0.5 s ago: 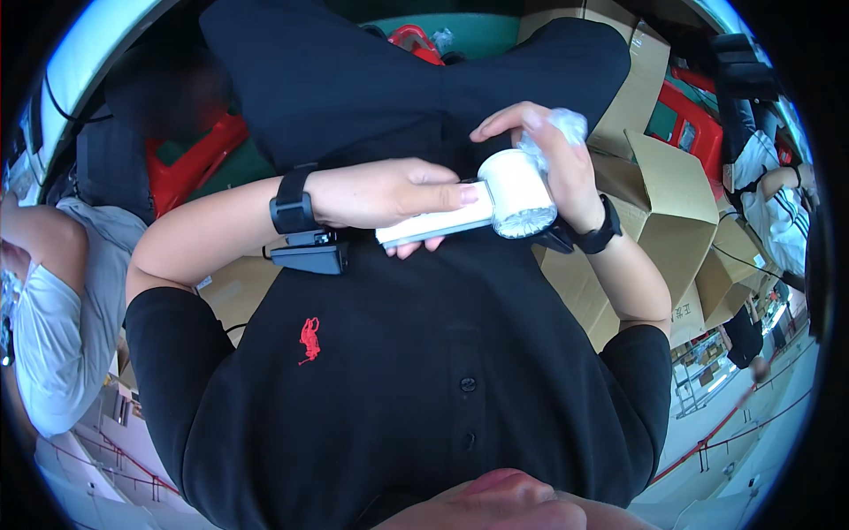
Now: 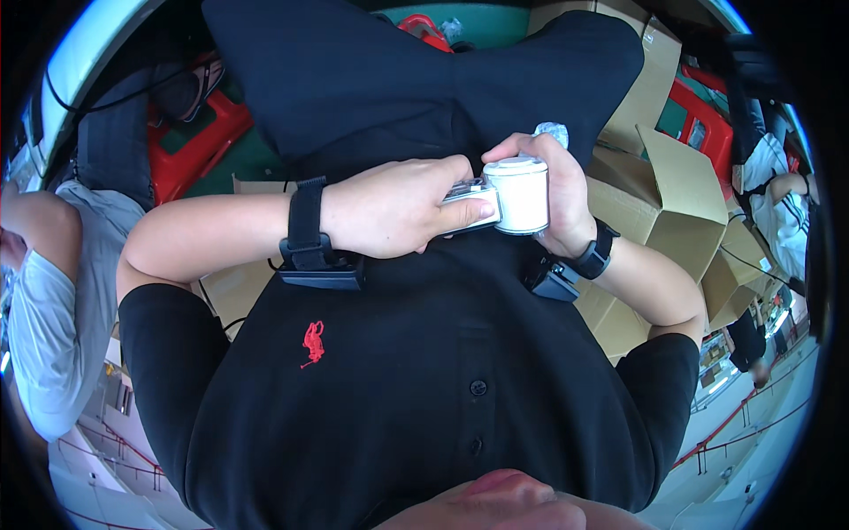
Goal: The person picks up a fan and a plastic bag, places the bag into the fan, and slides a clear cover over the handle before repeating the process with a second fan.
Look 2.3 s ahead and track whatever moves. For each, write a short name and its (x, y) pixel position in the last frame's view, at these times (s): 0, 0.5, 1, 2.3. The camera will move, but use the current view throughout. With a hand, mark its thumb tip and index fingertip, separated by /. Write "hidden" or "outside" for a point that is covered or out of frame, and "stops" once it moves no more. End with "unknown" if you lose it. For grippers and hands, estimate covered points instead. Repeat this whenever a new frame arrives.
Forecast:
clear plastic bag: (550, 135) (563, 127) (534, 127) (552, 135)
left hand: (494, 208)/(452, 208) (492, 190)/(460, 207) (473, 205)/(452, 183) (490, 211)/(459, 217)
right hand: (527, 136)/(490, 153) (537, 123)/(495, 140) (499, 132)/(478, 164) (518, 121)/(510, 156)

